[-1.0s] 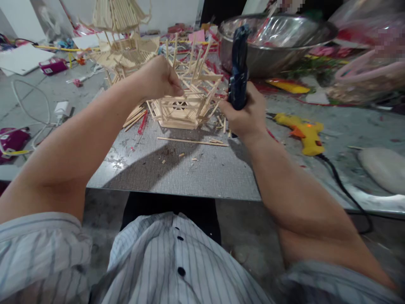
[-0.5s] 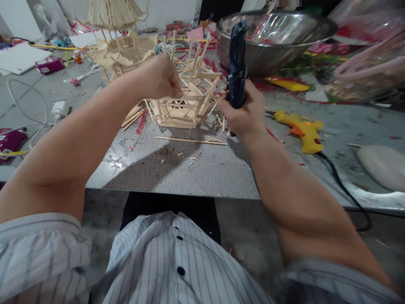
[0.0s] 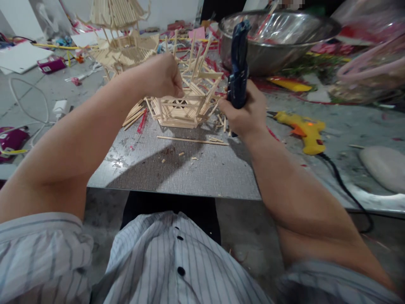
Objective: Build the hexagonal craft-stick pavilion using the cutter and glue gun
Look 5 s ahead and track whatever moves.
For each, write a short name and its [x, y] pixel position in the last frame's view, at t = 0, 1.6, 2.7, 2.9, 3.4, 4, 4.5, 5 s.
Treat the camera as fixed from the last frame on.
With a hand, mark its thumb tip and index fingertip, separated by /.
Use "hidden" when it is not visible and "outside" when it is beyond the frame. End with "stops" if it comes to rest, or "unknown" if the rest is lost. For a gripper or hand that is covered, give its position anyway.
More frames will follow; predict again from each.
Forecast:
dark blue cutter: hidden [285, 26] [241, 66] [237, 84] stops
yellow glue gun: [304, 130] [304, 130] [304, 130] [304, 130] [296, 84] [282, 1] [209, 69] [203, 69]
thin wooden stick: [188, 96] [185, 93] [194, 68] [189, 55] [180, 32] outside [163, 10] [164, 16]
left hand: [179, 97]/[179, 93] [180, 95]/[177, 93] [181, 76]/[179, 84] [176, 74]/[173, 80] [169, 59]/[167, 57] [155, 16]/[152, 20] [162, 31]/[158, 32] [161, 39]/[159, 37]
right hand: [217, 98]/[223, 96] [257, 63]/[280, 56] [223, 88]/[242, 78] unknown

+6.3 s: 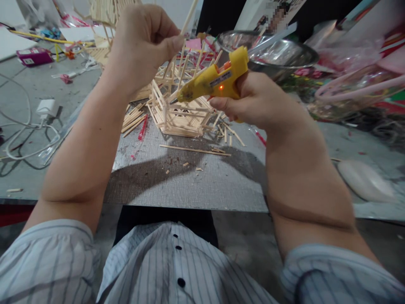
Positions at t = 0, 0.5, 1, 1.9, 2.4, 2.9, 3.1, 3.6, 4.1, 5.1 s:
yellow glue gun: [217, 80] [220, 80] [225, 79] [270, 63] [256, 72] [257, 72] [257, 71] [261, 71] [265, 70] [268, 72]
thin wooden stick: [184, 29] [183, 31] [184, 32] [184, 34] [185, 35] [185, 36] [186, 36] [185, 37] stops
left hand: [176, 49]/[178, 46] [177, 51]/[177, 49] [174, 51]/[174, 49] [177, 53]/[175, 53] [173, 58]/[178, 53] [172, 59]/[178, 52] [173, 59]/[179, 52] [173, 58]/[178, 54] stops
right hand: [203, 104]/[208, 99] [207, 105]/[208, 98] [212, 103]/[209, 94] [252, 96]/[255, 96] [240, 100]/[247, 103] unknown

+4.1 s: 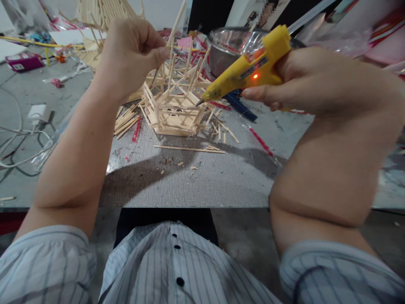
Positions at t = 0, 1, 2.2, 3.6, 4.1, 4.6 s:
yellow glue gun: [251, 68] [255, 70] hidden hidden [312, 81] [305, 86]
thin wooden stick: [171, 39] [170, 41] [171, 42] [181, 56] [186, 100] [187, 106]
left hand: [161, 61]/[165, 57] [162, 60]/[165, 58] [164, 61]/[166, 60] [168, 72]/[168, 76] [176, 101]/[176, 101] [176, 106]/[179, 104]
right hand: [240, 98]/[257, 99] [246, 104]/[274, 101] unknown

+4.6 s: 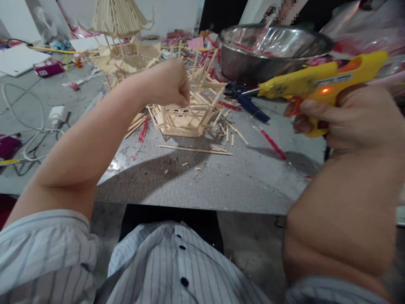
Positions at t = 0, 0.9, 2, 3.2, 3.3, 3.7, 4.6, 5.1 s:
yellow glue gun: [321, 84] [316, 86] [313, 87] [314, 86] [320, 74] [276, 70] [254, 82] [249, 91]
left hand: [182, 106]/[185, 105] [183, 104]/[184, 104] [181, 105]/[184, 101] [178, 78]/[174, 88] [164, 73]/[161, 81] [161, 120]/[157, 118] [156, 120]/[157, 117] [150, 117]/[149, 111]
right hand: [286, 103]/[296, 103] [291, 104]/[292, 109] [287, 106]/[291, 110] [283, 107]/[289, 99] [290, 99]/[292, 91] [270, 81]/[263, 81] [250, 87]/[243, 92] [241, 100]/[236, 104]

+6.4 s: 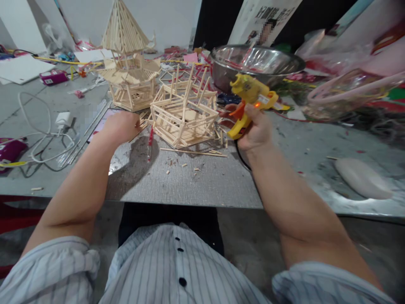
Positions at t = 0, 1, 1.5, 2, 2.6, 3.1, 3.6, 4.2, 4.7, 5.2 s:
yellow glue gun: [251, 96] [255, 94] [241, 100] [241, 102] [229, 110] [272, 78] [234, 82] [208, 94] [202, 95] [201, 96]
thin wooden stick: hidden [140, 127] [168, 156] [154, 149] [151, 135] [149, 123] [152, 119] [152, 112] stops
left hand: [142, 132]/[139, 133] [132, 139]/[135, 137] [169, 159]/[167, 160] [163, 147]/[161, 148] unknown
right hand: [243, 105]/[238, 107] [248, 104]/[247, 103] [240, 109]/[233, 110] [240, 111]/[229, 111] [230, 120]/[217, 119] [261, 94]/[256, 91] [229, 88]/[235, 111] [206, 94]/[224, 117] [197, 93]/[217, 118] [195, 97]/[214, 117]

